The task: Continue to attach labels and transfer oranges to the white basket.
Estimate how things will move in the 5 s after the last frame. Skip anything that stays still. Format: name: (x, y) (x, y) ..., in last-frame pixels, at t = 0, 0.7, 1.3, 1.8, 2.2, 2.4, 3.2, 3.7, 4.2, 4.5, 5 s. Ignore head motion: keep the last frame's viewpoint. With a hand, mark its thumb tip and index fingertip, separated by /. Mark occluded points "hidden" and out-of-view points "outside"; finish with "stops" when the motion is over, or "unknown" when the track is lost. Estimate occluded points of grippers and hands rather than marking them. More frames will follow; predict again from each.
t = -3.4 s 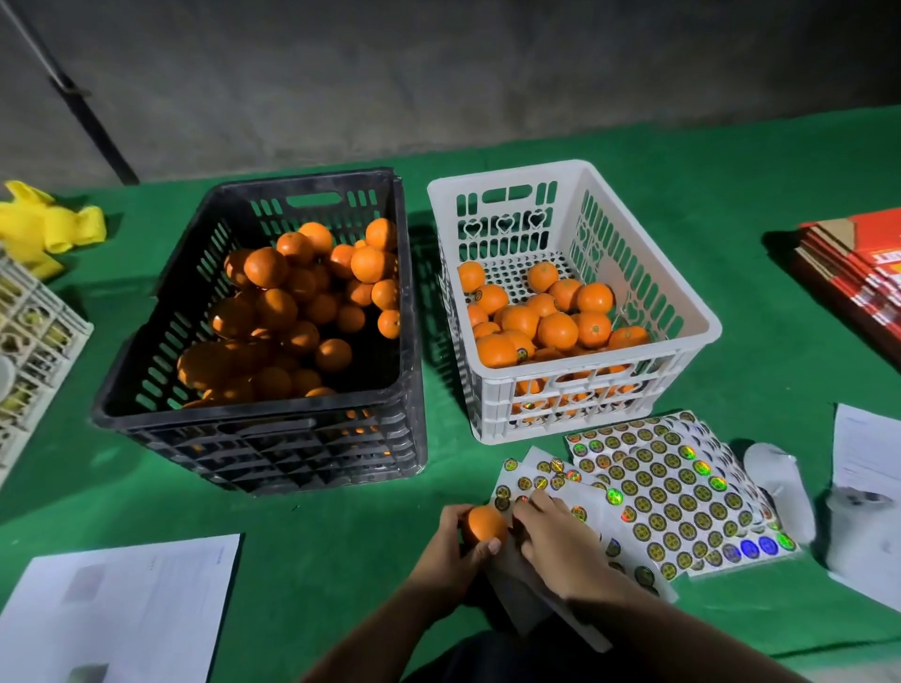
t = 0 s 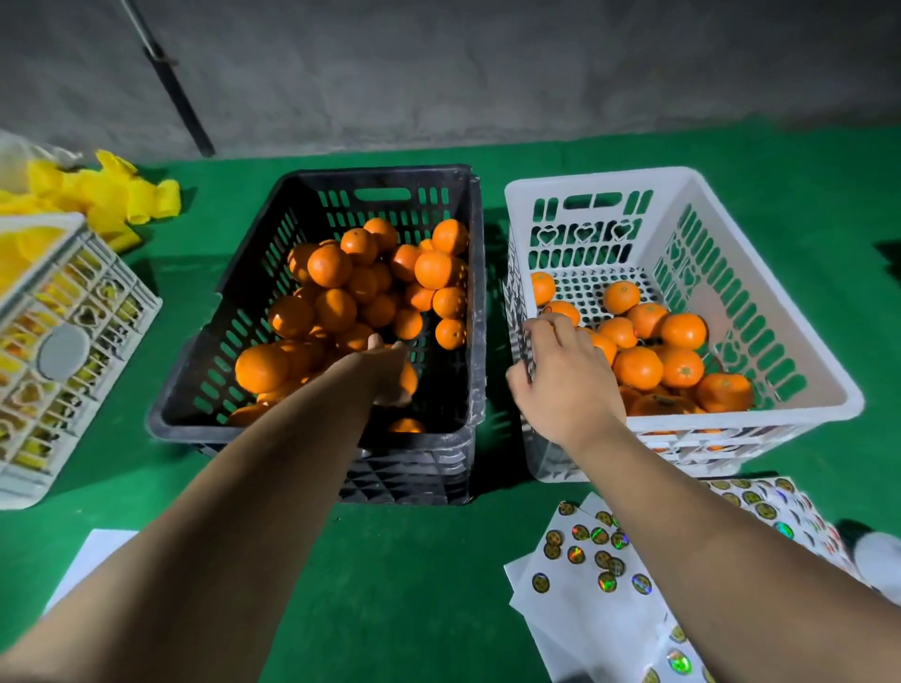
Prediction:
orange: (403, 380) (498, 608) (519, 625) (524, 587) (537, 576) (542, 569) (622, 362) (634, 371) stops
left hand: (412, 388)/(400, 354) (526, 657)/(510, 580) (535, 675)/(525, 595) (553, 637)/(533, 555) (582, 634)/(547, 531) (563, 622)/(549, 524) (462, 390)/(453, 388) (449, 392)/(449, 398) (387, 325)/(367, 289) (357, 326)/(352, 284) (380, 301)/(335, 272)
right hand: (522, 361)/(530, 326) (566, 561)/(548, 554) (548, 580)/(549, 580) (533, 586)/(540, 597) (532, 573)/(517, 537) (535, 554)/(524, 531) (608, 325)/(634, 367) (509, 357)/(525, 322) (519, 368)/(525, 328) (526, 362)/(530, 330) (528, 361)/(534, 330)

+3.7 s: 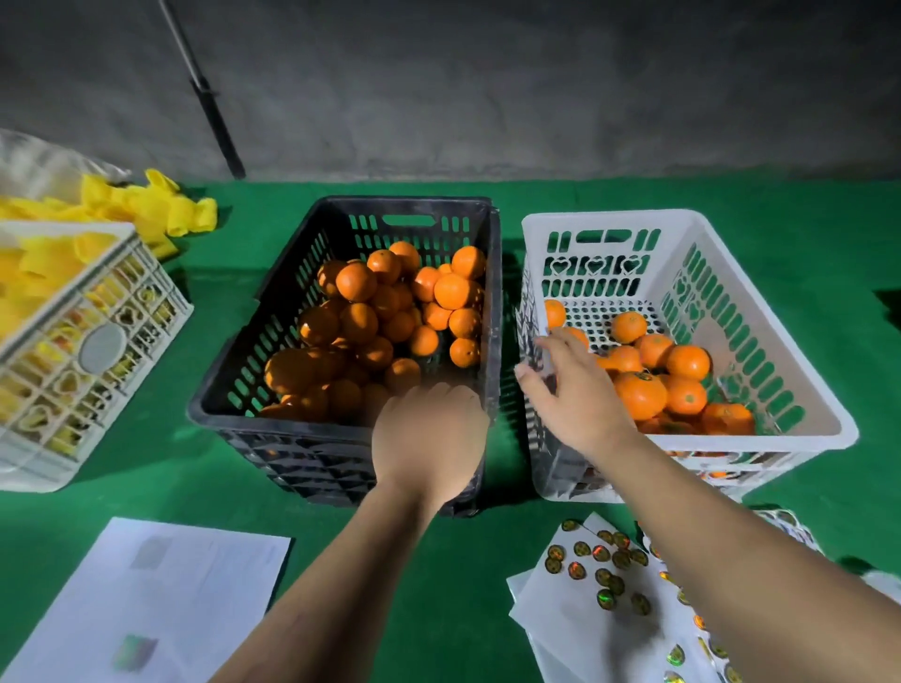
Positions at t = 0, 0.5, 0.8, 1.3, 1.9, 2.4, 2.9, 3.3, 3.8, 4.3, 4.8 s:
orange: (356, 282) (356, 282) (356, 282) (356, 283) (551, 578) (543, 578) (548, 604) (548, 608) (550, 605) (575, 560) (604, 504)
left hand: (466, 399)/(464, 407) (408, 338)/(391, 304) (378, 338)/(377, 299) (402, 316)/(363, 288) (572, 629)/(550, 530) (557, 612)/(538, 556) (553, 644)/(550, 568) (545, 646)/(551, 576) (552, 640)/(553, 571) (587, 600)/(574, 512) (606, 549)/(593, 452)
right hand: (522, 372)/(538, 341) (531, 383)/(538, 347) (538, 378)/(542, 350) (540, 377)/(546, 349) (588, 434)/(582, 419) (589, 590)/(573, 542) (583, 569)/(585, 570) (548, 602)/(558, 604) (550, 591)/(554, 572) (571, 532)/(560, 510) (593, 478)/(577, 453)

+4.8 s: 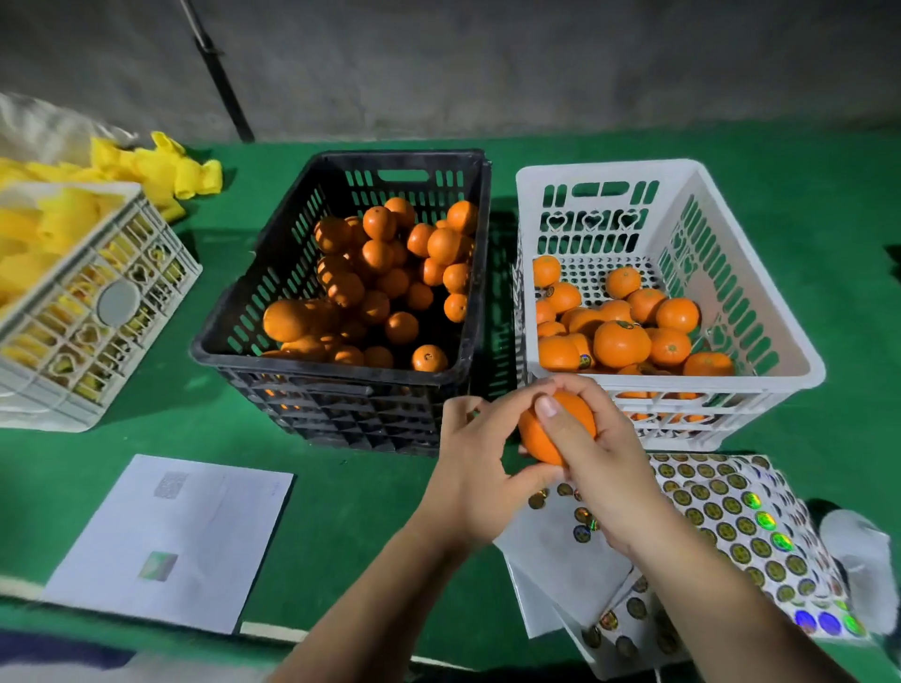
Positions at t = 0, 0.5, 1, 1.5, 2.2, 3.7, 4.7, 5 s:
orange: (558, 427) (559, 340) (562, 317) hidden hidden hidden hidden hidden
orange: hidden hidden hidden hidden hidden (504, 552) (491, 530) (486, 515)
round holographic sticker: hidden hidden hidden hidden hidden hidden (528, 505) (495, 518)
left hand: (560, 468)/(552, 382) (509, 358)/(505, 321) (452, 320)/(472, 293) (450, 316)/(457, 296) (415, 353)/(429, 322) (504, 593)/(518, 528) (501, 569)/(504, 503) (503, 557)/(503, 485)
right hand: (546, 401)/(538, 383) (542, 313)/(548, 302) (550, 302)/(561, 317) (543, 322)/(568, 294) (537, 332)/(555, 302) (545, 521)/(535, 479) (532, 510)/(529, 509) (498, 521)/(497, 521)

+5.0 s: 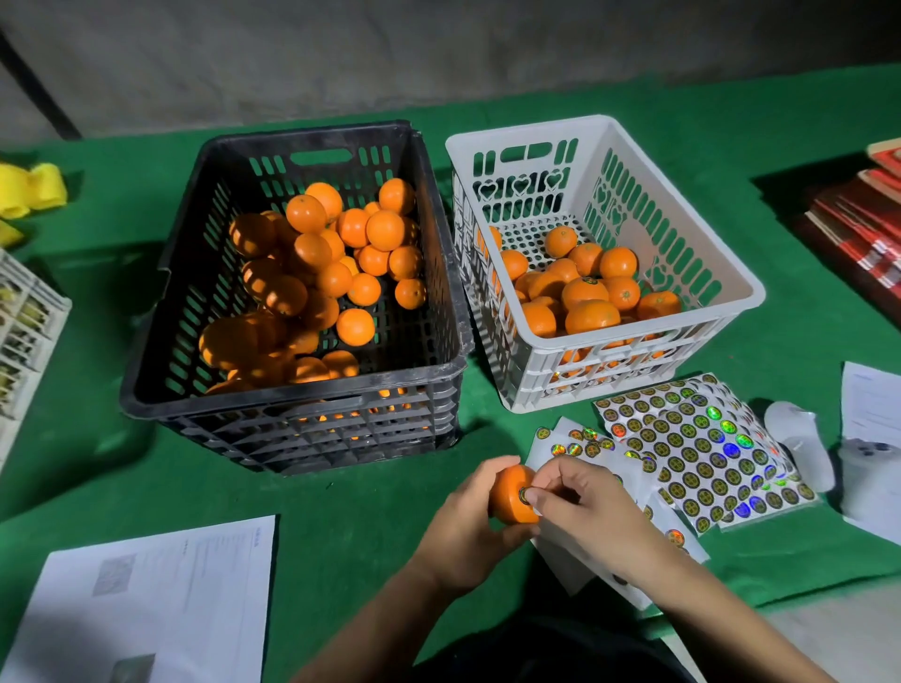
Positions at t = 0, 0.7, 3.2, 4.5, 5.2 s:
orange: (515, 494) (511, 493) (524, 236) stops
orange: hidden hidden hidden (463, 318) (489, 313)
left hand: (541, 529)/(520, 460) (505, 485)/(508, 461) (325, 367)/(322, 331) (489, 356)/(468, 277) (501, 360)/(469, 270)
right hand: (528, 496)/(532, 497) (523, 481)/(519, 479) (532, 279)/(535, 284) (463, 302)/(454, 264) (490, 275)/(466, 270)

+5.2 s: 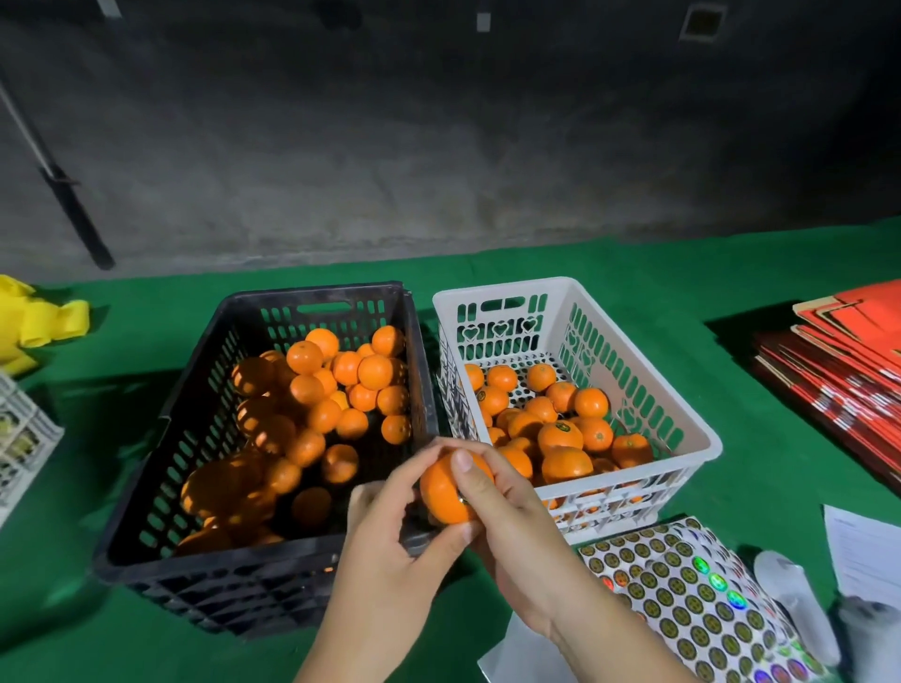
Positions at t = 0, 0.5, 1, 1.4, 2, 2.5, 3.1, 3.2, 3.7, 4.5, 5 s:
orange: (455, 486) (519, 419) hidden hidden hidden hidden hidden hidden hidden hidden hidden
orange: hidden hidden hidden hidden (353, 485) (433, 431) outside outside outside outside (522, 651)
left hand: (468, 529)/(438, 445) (426, 485)/(430, 466) (399, 474)/(411, 472) (340, 492)/(361, 449) (343, 499)/(351, 459) (472, 458)/(419, 389) outside/(535, 639) outside/(540, 665) outside/(534, 682) outside/(532, 663) outside/(527, 598)
right hand: (453, 457)/(436, 442) (496, 421)/(521, 400) (476, 449)/(480, 417) (481, 448)/(482, 419) (484, 443)/(489, 425) (488, 443)/(495, 433) (568, 561)/(556, 546) (571, 626)/(558, 606) (547, 621)/(539, 604) (543, 609)/(538, 610) (552, 677)/(544, 657)

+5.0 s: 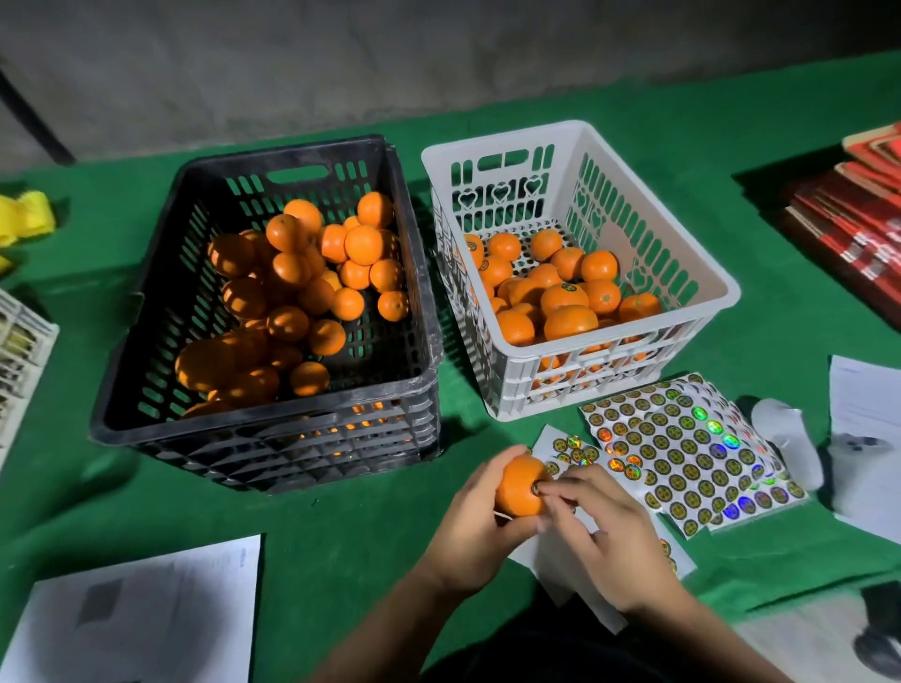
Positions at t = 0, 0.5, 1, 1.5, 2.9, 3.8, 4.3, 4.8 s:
orange: (522, 486) (529, 456) (514, 454) (520, 450) hidden hidden hidden hidden
orange: (204, 365) (204, 365) (204, 365) (204, 365) (221, 359) (520, 522) (516, 512) (516, 488)
round holographic sticker: (538, 487) (534, 457) (517, 461) (531, 449) hidden hidden hidden hidden
left hand: (556, 513)/(528, 443) (559, 474)/(532, 413) (509, 425)/(530, 412) (517, 418)/(523, 396) (252, 361)/(261, 337) (541, 537)/(537, 504) (533, 530)/(527, 494) (551, 509)/(534, 462)
right hand: (550, 505)/(543, 490) (533, 462)/(552, 417) (528, 428)/(509, 405) (542, 419)/(510, 408) (480, 292)/(494, 279) (542, 457)/(528, 441) (528, 451)/(528, 452) (552, 486)/(542, 477)

